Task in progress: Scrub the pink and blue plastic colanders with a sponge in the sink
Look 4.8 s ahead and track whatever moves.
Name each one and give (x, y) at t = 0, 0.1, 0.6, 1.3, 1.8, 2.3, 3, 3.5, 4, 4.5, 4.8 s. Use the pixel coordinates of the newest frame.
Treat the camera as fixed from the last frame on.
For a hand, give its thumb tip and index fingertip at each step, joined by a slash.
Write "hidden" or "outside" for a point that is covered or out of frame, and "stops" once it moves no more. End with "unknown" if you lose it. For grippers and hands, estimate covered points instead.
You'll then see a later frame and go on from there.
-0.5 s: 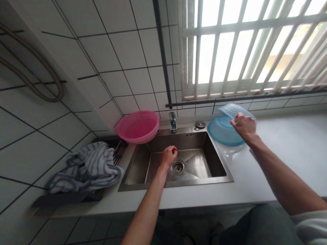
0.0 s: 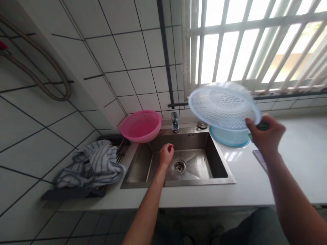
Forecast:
green scrubbing cloth: (262, 126) (239, 137) hidden hidden hidden hidden hidden hidden (200, 139) (190, 153) (190, 145)
blue perforated colander: (224, 108) (203, 136) (177, 145) (180, 148) (179, 152) (178, 154) (180, 155) (181, 153) (187, 155) (188, 153) (181, 151)
left hand: (172, 148)/(174, 148) (164, 145)/(166, 145) (174, 122)/(175, 112) (170, 119)/(168, 116) (167, 144)/(169, 141) (169, 148)/(171, 142) (177, 121)/(174, 110) (176, 132)/(173, 121) (177, 147)/(178, 143) (176, 145)/(177, 145) (173, 145)/(171, 141)
right hand: (248, 120)/(255, 127) (227, 135)/(234, 139) (191, 143)/(192, 143) (193, 144)/(191, 138) (191, 150)/(192, 145) (189, 149)/(190, 144) (194, 145)/(195, 146) (196, 143)/(196, 144) (195, 139)/(197, 137) (189, 158)/(188, 152) (191, 139)/(190, 140)

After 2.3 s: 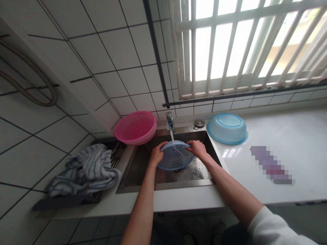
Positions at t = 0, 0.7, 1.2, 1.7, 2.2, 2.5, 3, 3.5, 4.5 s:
green scrubbing cloth: hidden hidden hidden (198, 138) (188, 153) (187, 145) (196, 145) (194, 149) (189, 155)
blue perforated colander: (175, 156) (177, 156) (179, 154) (184, 156) (185, 154) (178, 152) (174, 151) (174, 152) (186, 154)
left hand: (166, 149)/(168, 143) (172, 122)/(169, 110) (172, 133)/(168, 122) (174, 148)/(175, 144) (173, 146)/(175, 145) (170, 146)/(168, 142) (167, 146)/(164, 140) (169, 147)/(164, 140) (175, 146)/(175, 144)
right hand: (187, 149)/(188, 144) (192, 145)/(193, 145) (193, 143)/(194, 143) (193, 138)/(194, 136) (187, 158)/(186, 152) (188, 140)/(187, 140) (195, 133)/(195, 140) unknown

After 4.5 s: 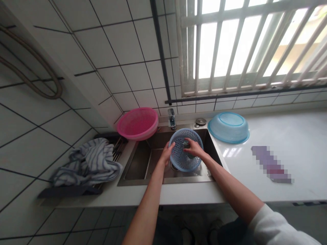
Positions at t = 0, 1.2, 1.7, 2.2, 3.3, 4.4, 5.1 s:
green scrubbing cloth: (189, 151) hidden (176, 148) (175, 153) (181, 142) (177, 146) (179, 145)
blue perforated colander: (186, 150) (185, 148) (190, 146) (188, 147) (193, 150) (193, 148) (191, 148)

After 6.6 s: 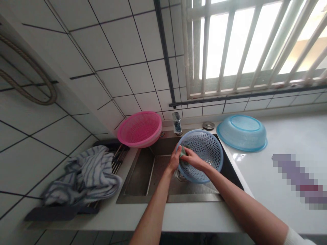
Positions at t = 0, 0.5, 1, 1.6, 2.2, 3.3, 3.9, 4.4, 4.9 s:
green scrubbing cloth: (182, 154) (181, 154) (188, 148) (183, 152) (182, 154) (183, 156) (185, 152) (188, 147) (187, 149)
right hand: (182, 155)/(180, 152) (181, 157)/(178, 154) (185, 148)/(184, 146) (182, 156)/(181, 153) (181, 155)/(180, 155) (183, 154)/(181, 153) (184, 150)/(183, 149) (187, 145)/(186, 145) (186, 147)/(185, 146)

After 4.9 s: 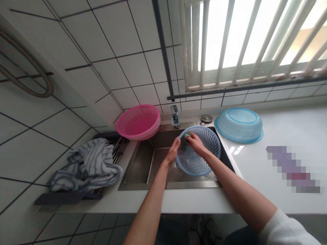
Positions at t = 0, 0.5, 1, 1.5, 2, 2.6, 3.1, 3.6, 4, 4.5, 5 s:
green scrubbing cloth: (184, 142) (181, 147) (178, 150) (180, 149) (183, 144) (180, 146) (179, 147) (181, 145) (182, 148) (185, 142) (187, 141)
right hand: (184, 139)/(183, 139) (181, 142)/(180, 141) (177, 149)/(176, 148) (179, 148)/(179, 147) (182, 142)/(182, 141) (179, 145)/(179, 144) (178, 146)/(178, 145) (181, 143)/(180, 142) (180, 145)/(178, 143) (183, 139)/(182, 139) (186, 136)/(186, 136)

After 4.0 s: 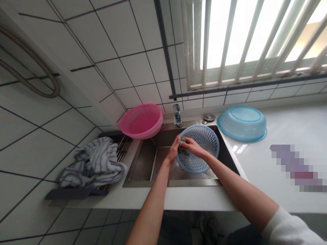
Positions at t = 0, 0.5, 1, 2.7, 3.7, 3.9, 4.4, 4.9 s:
green scrubbing cloth: (183, 147) (186, 141) (188, 140) (184, 143) (186, 141) (182, 146) (185, 140) (188, 139)
right hand: (181, 144)/(180, 142) (185, 138)/(184, 138) (188, 135)/(187, 134) (183, 141)/(183, 141) (185, 139)/(185, 138) (182, 144)/(182, 144) (186, 137)/(185, 137) (188, 134)/(187, 135)

